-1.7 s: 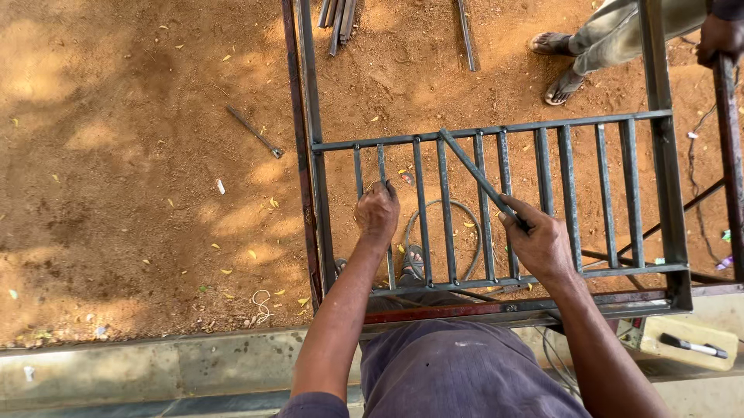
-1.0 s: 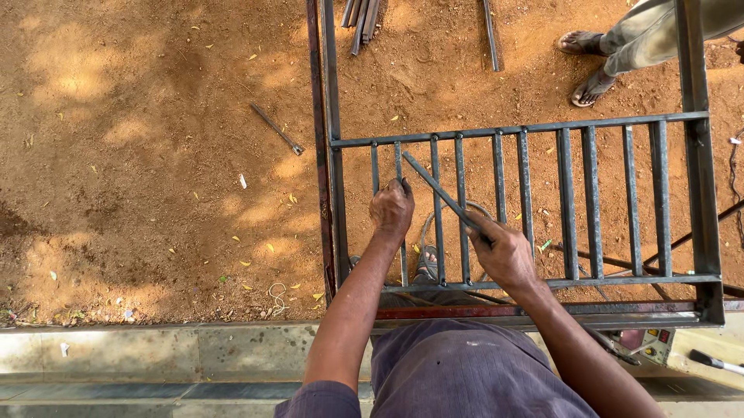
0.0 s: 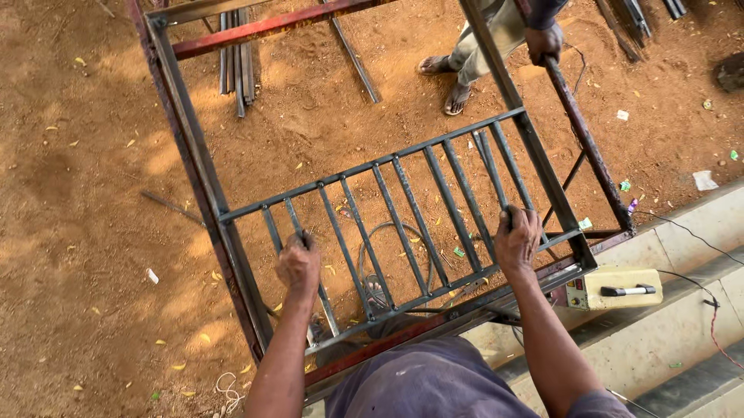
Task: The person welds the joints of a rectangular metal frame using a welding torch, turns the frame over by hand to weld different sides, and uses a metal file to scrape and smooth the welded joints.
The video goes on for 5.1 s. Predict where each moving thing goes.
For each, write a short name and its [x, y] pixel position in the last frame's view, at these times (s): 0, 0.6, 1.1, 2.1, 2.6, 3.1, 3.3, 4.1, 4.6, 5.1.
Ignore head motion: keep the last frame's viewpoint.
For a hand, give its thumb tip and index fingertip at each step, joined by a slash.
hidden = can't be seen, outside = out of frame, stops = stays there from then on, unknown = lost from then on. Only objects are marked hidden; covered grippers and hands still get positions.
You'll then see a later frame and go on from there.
black welding electrode holder: hidden hidden hidden hidden [503, 320] [514, 316] [522, 315] [385, 254] [315, 201] [311, 209]
right hand: [503, 210]/[508, 207] [504, 201]/[508, 197] [506, 200]/[512, 198] [485, 270]/[490, 273] [504, 307]/[488, 312] [496, 295]/[505, 303] [507, 307]/[538, 311] [379, 281]/[383, 234] [305, 234]/[323, 184] [305, 245]/[317, 186]

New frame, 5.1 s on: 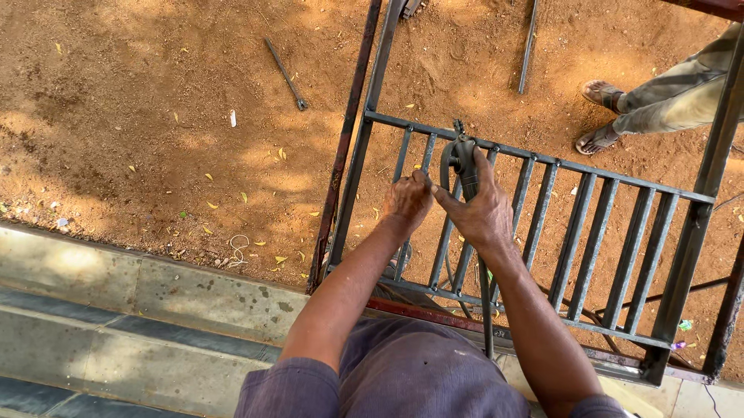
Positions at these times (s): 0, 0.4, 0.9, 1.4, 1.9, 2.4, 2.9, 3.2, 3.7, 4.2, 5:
black welding electrode holder: [464, 166] [458, 167] [456, 170] [458, 169] [457, 170] [458, 169] [463, 171] [498, 172] [574, 235] [549, 294] [523, 303]
left hand: [429, 179]/[418, 185] [433, 182]/[422, 182] [426, 188]/[424, 190] [426, 179]/[420, 187] [426, 178]/[419, 185] [428, 184]/[420, 186] [429, 191]/[425, 190] [428, 178]/[419, 187] [422, 203]/[412, 191] [407, 246]/[402, 237] [407, 246]/[403, 205]
right hand: [433, 193]/[480, 149] [432, 198]/[475, 152] [429, 198]/[470, 150] [436, 199]/[480, 155] [433, 198]/[476, 151] [429, 193]/[475, 146] [435, 191]/[474, 143] [463, 191]/[521, 150] [548, 242]/[591, 213] [520, 305]/[565, 283] [493, 315]/[544, 284]

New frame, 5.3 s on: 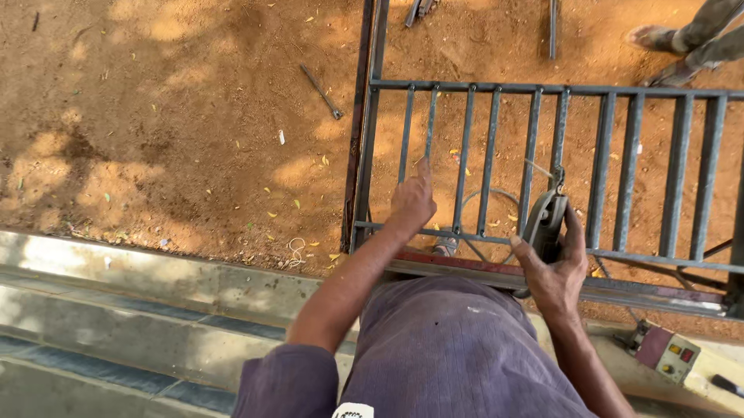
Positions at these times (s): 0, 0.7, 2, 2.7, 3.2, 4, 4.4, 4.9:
black welding electrode holder: [545, 226] [442, 279] [403, 281] [402, 277] [401, 277] [401, 275] [400, 275] [420, 282]
left hand: [425, 200]/[420, 156] [417, 187]/[417, 184] [426, 181]/[415, 181] [424, 186]/[422, 179] [428, 185]/[422, 181] [437, 180]/[425, 179] [425, 189]/[425, 184] [421, 189]/[422, 187]
right hand: [517, 241]/[571, 206] [407, 292]/[473, 263] [376, 293]/[427, 270] [373, 289]/[425, 266] [375, 289]/[425, 264] [373, 288]/[425, 264] [371, 287]/[423, 263] [389, 283]/[442, 271]

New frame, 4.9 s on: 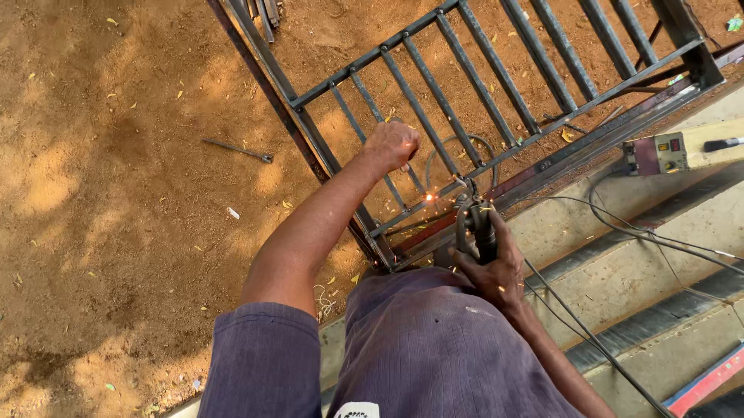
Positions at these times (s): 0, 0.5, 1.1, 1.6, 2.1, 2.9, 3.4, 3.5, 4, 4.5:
black welding electrode holder: [478, 231] [534, 217] [616, 143] [660, 151] [683, 134] outside outside outside outside [729, 25]
left hand: [408, 158]/[407, 155] [404, 158]/[400, 158] [390, 177]/[404, 155] [408, 149]/[365, 116] [401, 152]/[373, 138] [399, 122]/[398, 141] [396, 139]/[371, 133] [398, 141]/[374, 138] [439, 99]/[428, 105] [519, 6]/[503, 21]
right hand: [452, 252]/[489, 209] [499, 232]/[544, 203] [590, 162]/[615, 134] [630, 166]/[658, 148] [648, 147]/[691, 125] [704, 153]/outside outside outside [743, 38]/outside [695, 64]/[736, 9]

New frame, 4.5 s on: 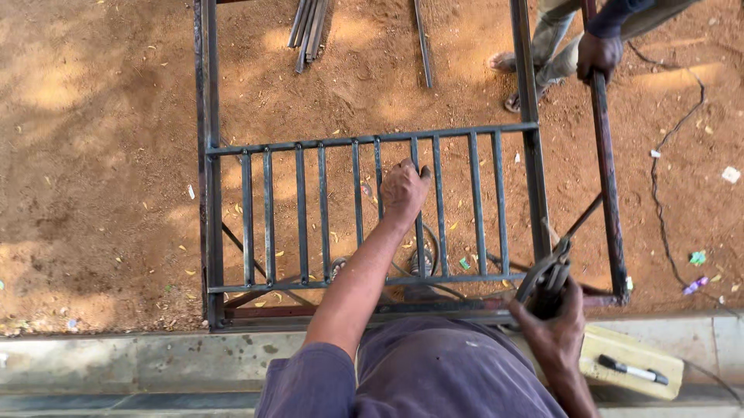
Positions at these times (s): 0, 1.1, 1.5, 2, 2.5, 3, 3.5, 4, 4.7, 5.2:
black welding electrode holder: [548, 284] [532, 280] [531, 278] [531, 279] [529, 280] [529, 278] [530, 277] [572, 224] [448, 163] [444, 169]
left hand: [427, 170]/[412, 174] [427, 234]/[407, 220] [429, 264]/[411, 250] [424, 257]/[413, 249] [423, 198]/[408, 195] [418, 183]/[406, 179] [419, 181]/[405, 178] [422, 181]/[408, 181] [426, 183]/[415, 188] [426, 186]/[416, 188]
right hand: [509, 301]/[561, 274] [498, 299]/[541, 266] [497, 298]/[541, 265] [497, 297]/[535, 269] [497, 298]/[539, 266] [494, 297]/[538, 266] [496, 299]/[540, 268] [536, 260]/[595, 189] [426, 189]/[458, 146] [424, 195]/[459, 152]

